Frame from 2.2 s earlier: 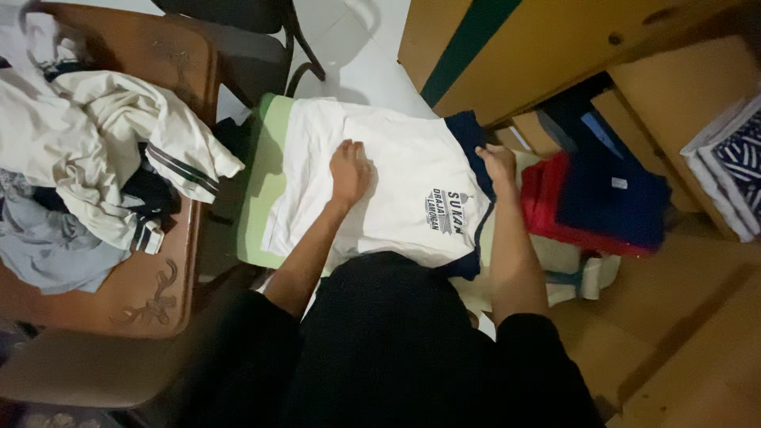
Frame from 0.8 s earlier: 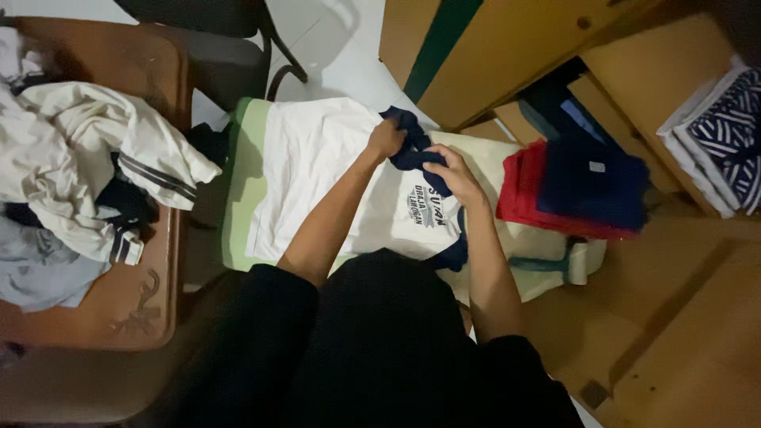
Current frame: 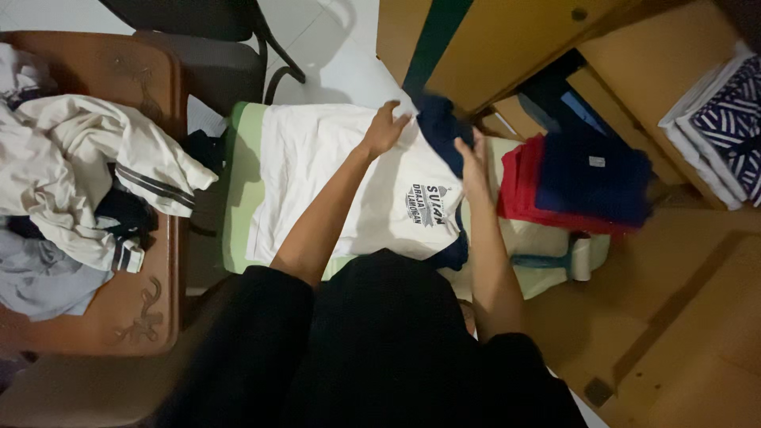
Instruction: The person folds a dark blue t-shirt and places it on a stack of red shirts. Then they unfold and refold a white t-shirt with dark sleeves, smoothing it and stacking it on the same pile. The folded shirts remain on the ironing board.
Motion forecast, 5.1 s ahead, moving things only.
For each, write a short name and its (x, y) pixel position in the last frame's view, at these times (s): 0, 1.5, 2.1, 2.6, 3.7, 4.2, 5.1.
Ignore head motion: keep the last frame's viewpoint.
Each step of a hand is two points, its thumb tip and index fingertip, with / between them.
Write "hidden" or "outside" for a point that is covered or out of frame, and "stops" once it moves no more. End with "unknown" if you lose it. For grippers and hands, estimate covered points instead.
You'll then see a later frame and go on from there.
left hand: (409, 111)/(398, 98) (424, 257)/(440, 252) (409, 205)/(412, 209) (386, 184)/(387, 188) (438, 239)/(445, 224) (381, 214)/(381, 208) (266, 237)/(251, 243)
right hand: (459, 141)/(468, 126) (454, 214)/(461, 219) (462, 215)/(462, 203) (457, 203)/(463, 196) (475, 236)/(482, 239) (439, 201)/(451, 206) (463, 242)/(466, 244)

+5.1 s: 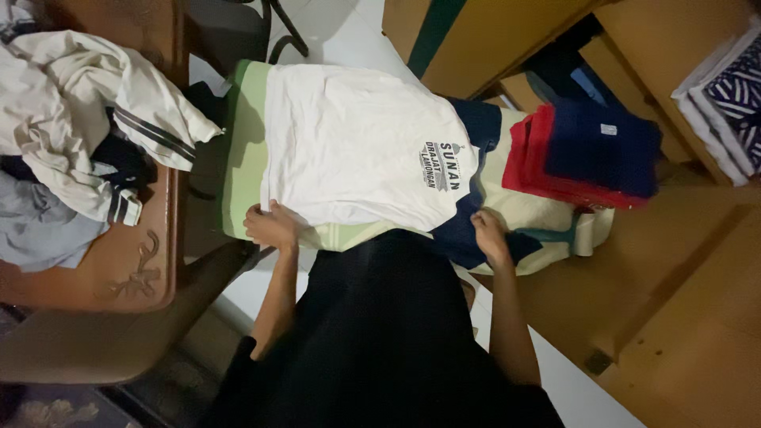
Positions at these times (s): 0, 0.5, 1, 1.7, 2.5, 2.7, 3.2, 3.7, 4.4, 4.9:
white t-shirt with navy sleeves: (377, 151) (377, 154) (368, 155) (363, 163) (361, 162) (360, 169) (364, 168) (374, 162) stops
left hand: (273, 202)/(258, 208) (279, 185)/(268, 182) (260, 200)/(253, 202) (254, 222)/(244, 222) (267, 236)/(257, 227) (266, 237)/(256, 228) (373, 205)/(366, 183) (417, 200)/(414, 170) (425, 157)/(414, 128) (421, 151)/(405, 113)
right hand: (471, 214)/(473, 218) (404, 195)/(411, 178) (353, 231)/(349, 223) (363, 253)/(360, 240) (408, 246)/(399, 239) (407, 256)/(399, 250) (463, 198)/(484, 195) (476, 199)/(486, 197) (490, 133)/(501, 133) (501, 130)/(514, 134)

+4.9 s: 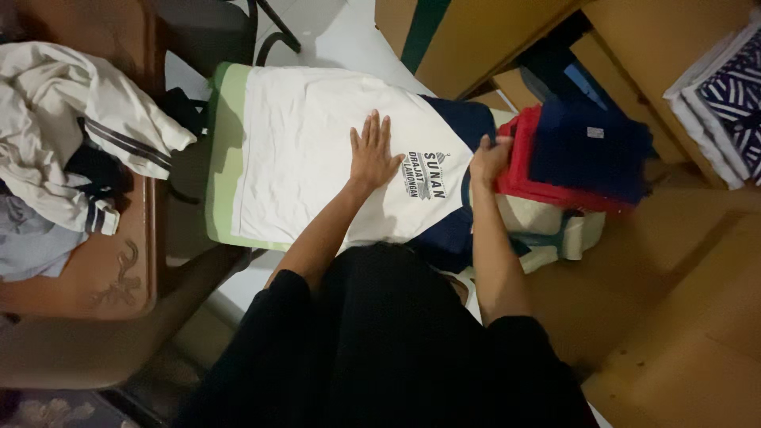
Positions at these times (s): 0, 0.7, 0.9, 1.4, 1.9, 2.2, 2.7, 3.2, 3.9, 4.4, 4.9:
left hand: (403, 156)/(385, 117) (401, 154)/(371, 112) (396, 144)/(370, 110) (391, 116)/(381, 88) (390, 91)/(387, 66) (387, 89)/(382, 80) (394, 78)/(381, 74) (392, 58)/(393, 58) (366, 56)/(371, 49) (402, 123)/(405, 94) (327, 90)/(316, 69)
right hand: (486, 132)/(499, 136) (471, 139)/(490, 126) (468, 136)/(498, 125) (474, 119)/(486, 104) (451, 115)/(459, 98) (426, 124)/(432, 105) (432, 119)/(436, 101) (432, 118)/(437, 100) (439, 119)/(446, 102) (400, 125)/(411, 96) (408, 128)/(426, 97)

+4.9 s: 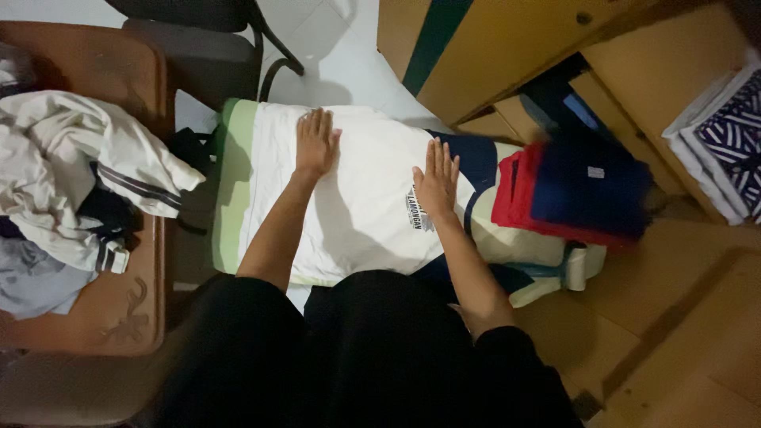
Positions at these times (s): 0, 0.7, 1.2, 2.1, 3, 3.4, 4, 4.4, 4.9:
left hand: (335, 131)/(324, 111) (278, 117)/(265, 120) (279, 114)/(271, 107) (251, 103)/(244, 93) (255, 147)/(251, 145) (256, 150)/(258, 148) (255, 158)/(249, 149) (254, 166)/(238, 158) (255, 182)/(249, 177)
right hand: (414, 170)/(432, 141) (387, 176)/(398, 149) (381, 178)/(392, 152) (369, 174)/(376, 149) (367, 174)/(375, 149) (340, 183)/(342, 158) (321, 198)/(320, 172) (323, 199)/(323, 174) (301, 223)/(301, 191)

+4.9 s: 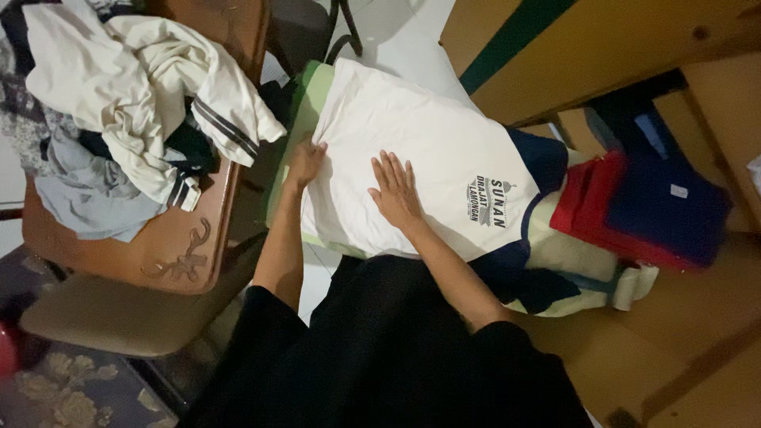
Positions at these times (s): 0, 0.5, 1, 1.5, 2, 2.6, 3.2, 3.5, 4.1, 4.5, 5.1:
left hand: (324, 146)/(316, 140) (320, 162)/(303, 151) (311, 172)/(309, 164) (313, 192)/(306, 172) (304, 186)/(299, 185) (305, 204)/(293, 201) (337, 201)/(322, 183) (406, 198)/(398, 169) (445, 210)/(442, 177) (476, 230)/(483, 201) (474, 248)/(484, 218)
right hand: (370, 191)/(376, 160) (365, 194)/(371, 162) (365, 195)/(371, 163) (355, 213)/(355, 181) (353, 228)/(351, 192) (359, 239)/(356, 201) (395, 223)/(405, 191) (413, 227)/(432, 196) (502, 216)/(533, 211) (497, 222)/(507, 214) (506, 246)/(525, 227)

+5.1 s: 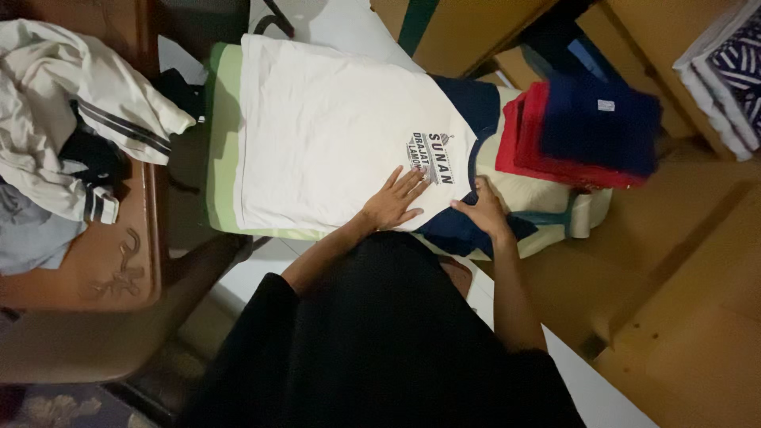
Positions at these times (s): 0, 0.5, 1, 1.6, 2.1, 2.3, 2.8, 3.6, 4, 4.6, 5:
white t-shirt with navy sleeves: (363, 144) (365, 140) (362, 145) (364, 145) (367, 143) (367, 140) (369, 130) (364, 129) stops
left hand: (421, 211)/(427, 179) (420, 234)/(429, 205) (420, 229)/(444, 205) (428, 227)/(441, 206) (403, 214)/(414, 196) (368, 201)/(376, 183) (303, 185)/(307, 178) (255, 159)/(257, 144) (242, 144)/(237, 138) (246, 129)/(232, 120) (251, 133)/(235, 119)
right hand: (454, 204)/(470, 182) (457, 206)/(468, 187) (464, 211)/(466, 210) (454, 235)/(459, 223) (466, 187)/(465, 179) (474, 161)/(473, 144) (486, 125)/(483, 118) (378, 153)/(376, 138) (376, 155)/(381, 150) (387, 152)/(394, 145) (382, 151)/(390, 135)

